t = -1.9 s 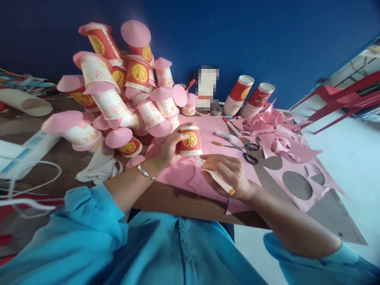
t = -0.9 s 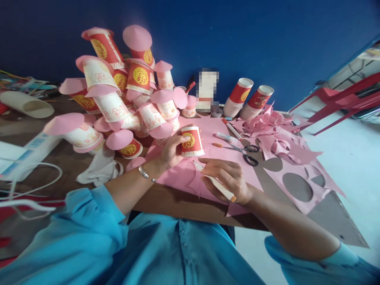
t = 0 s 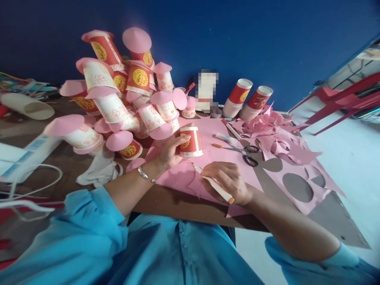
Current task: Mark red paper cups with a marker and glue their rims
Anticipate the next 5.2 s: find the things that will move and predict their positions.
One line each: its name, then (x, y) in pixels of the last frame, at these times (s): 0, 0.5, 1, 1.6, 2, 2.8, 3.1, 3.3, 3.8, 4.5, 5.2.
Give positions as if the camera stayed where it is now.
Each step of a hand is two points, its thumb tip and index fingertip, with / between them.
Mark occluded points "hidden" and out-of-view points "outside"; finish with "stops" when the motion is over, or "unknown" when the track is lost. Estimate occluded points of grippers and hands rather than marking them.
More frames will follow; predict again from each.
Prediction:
white pen-shaped tool with orange end: (214, 184) (215, 182) (218, 181) (217, 181) (217, 180) (216, 145) (213, 147) (219, 144) (216, 140) (212, 129) (211, 131)
right hand: (202, 178)/(200, 178) (204, 175)/(203, 177) (206, 172)/(205, 175) (206, 172)/(204, 175) (206, 172)/(202, 171) (199, 163)/(208, 138) (200, 163)/(206, 141) (202, 158)/(211, 138) (212, 148)/(208, 134) (202, 123)/(205, 119) (200, 132)/(205, 121)

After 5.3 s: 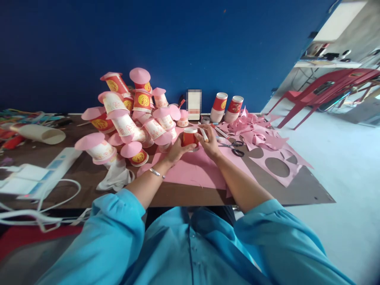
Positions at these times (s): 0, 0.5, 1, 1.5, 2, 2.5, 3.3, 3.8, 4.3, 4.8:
white pen-shaped tool with orange end: (203, 133) (208, 132) (208, 131) (207, 133) (207, 133) (208, 121) (209, 136) (208, 135) (208, 135) (214, 134)
right hand: (195, 133)/(198, 127) (200, 131)/(202, 126) (201, 130)/(203, 126) (199, 131)/(201, 126) (200, 130)/(201, 126) (199, 118)/(200, 118) (201, 141)/(201, 132) (198, 151)/(202, 130) (198, 150)/(203, 129) (207, 141)/(206, 126)

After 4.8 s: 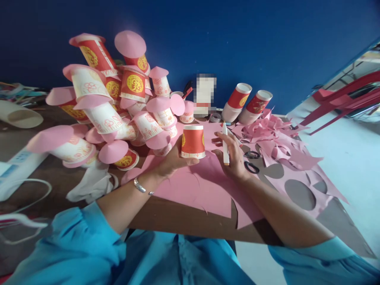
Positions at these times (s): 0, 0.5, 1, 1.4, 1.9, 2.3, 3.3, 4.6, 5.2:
white pen-shaped tool with orange end: (226, 145) (224, 145) (225, 144) (224, 146) (222, 146) (233, 161) (226, 162) (219, 169) (224, 164)
right hand: (214, 152)/(217, 133) (213, 152)/(214, 134) (214, 150)/(214, 136) (213, 147)/(213, 137) (213, 148)/(212, 138) (219, 154)/(215, 148) (214, 160)/(212, 153) (208, 159)/(206, 158) (212, 156)/(210, 154)

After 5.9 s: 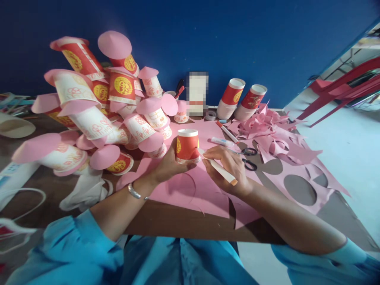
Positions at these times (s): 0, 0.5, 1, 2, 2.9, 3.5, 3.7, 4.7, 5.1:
white pen-shaped tool with orange end: (219, 169) (211, 179) (214, 176) (210, 177) (214, 172) (210, 179) (210, 178) (216, 170) (218, 171)
left hand: (200, 162)/(189, 143) (203, 168)/(188, 138) (202, 169)/(190, 137) (201, 168)/(188, 137) (201, 162)/(187, 143) (201, 169)/(187, 138) (202, 171)/(188, 137) (201, 164)/(188, 142) (201, 163)/(189, 142)
right hand: (205, 160)/(202, 160) (198, 170)/(195, 168) (201, 165)/(198, 164) (199, 167)/(195, 166) (203, 162)/(200, 162) (198, 170)/(194, 166) (197, 170)/(193, 165) (205, 161)/(201, 160) (205, 162)/(201, 160)

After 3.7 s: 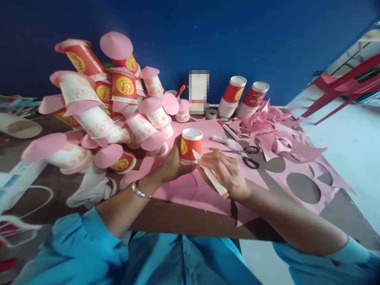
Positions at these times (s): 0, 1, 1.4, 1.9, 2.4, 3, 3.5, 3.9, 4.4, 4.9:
white pen-shaped tool with orange end: (211, 176) (217, 168) (219, 169) (219, 170) (216, 173) (224, 171) (220, 139) (220, 141) stops
left hand: (203, 169)/(189, 136) (202, 162)/(189, 141) (202, 161)/(190, 140) (202, 166)/(192, 138) (203, 164)/(190, 139) (200, 160)/(190, 141) (193, 159)/(188, 130) (190, 159)/(199, 137) (201, 165)/(189, 134) (201, 166)/(194, 136)
right hand: (199, 168)/(194, 163) (206, 159)/(202, 158) (206, 160)/(202, 158) (206, 160)/(202, 158) (203, 161)/(200, 163) (209, 162)/(204, 158) (203, 154)/(207, 128) (203, 160)/(206, 133) (196, 161)/(204, 135) (196, 162)/(204, 133)

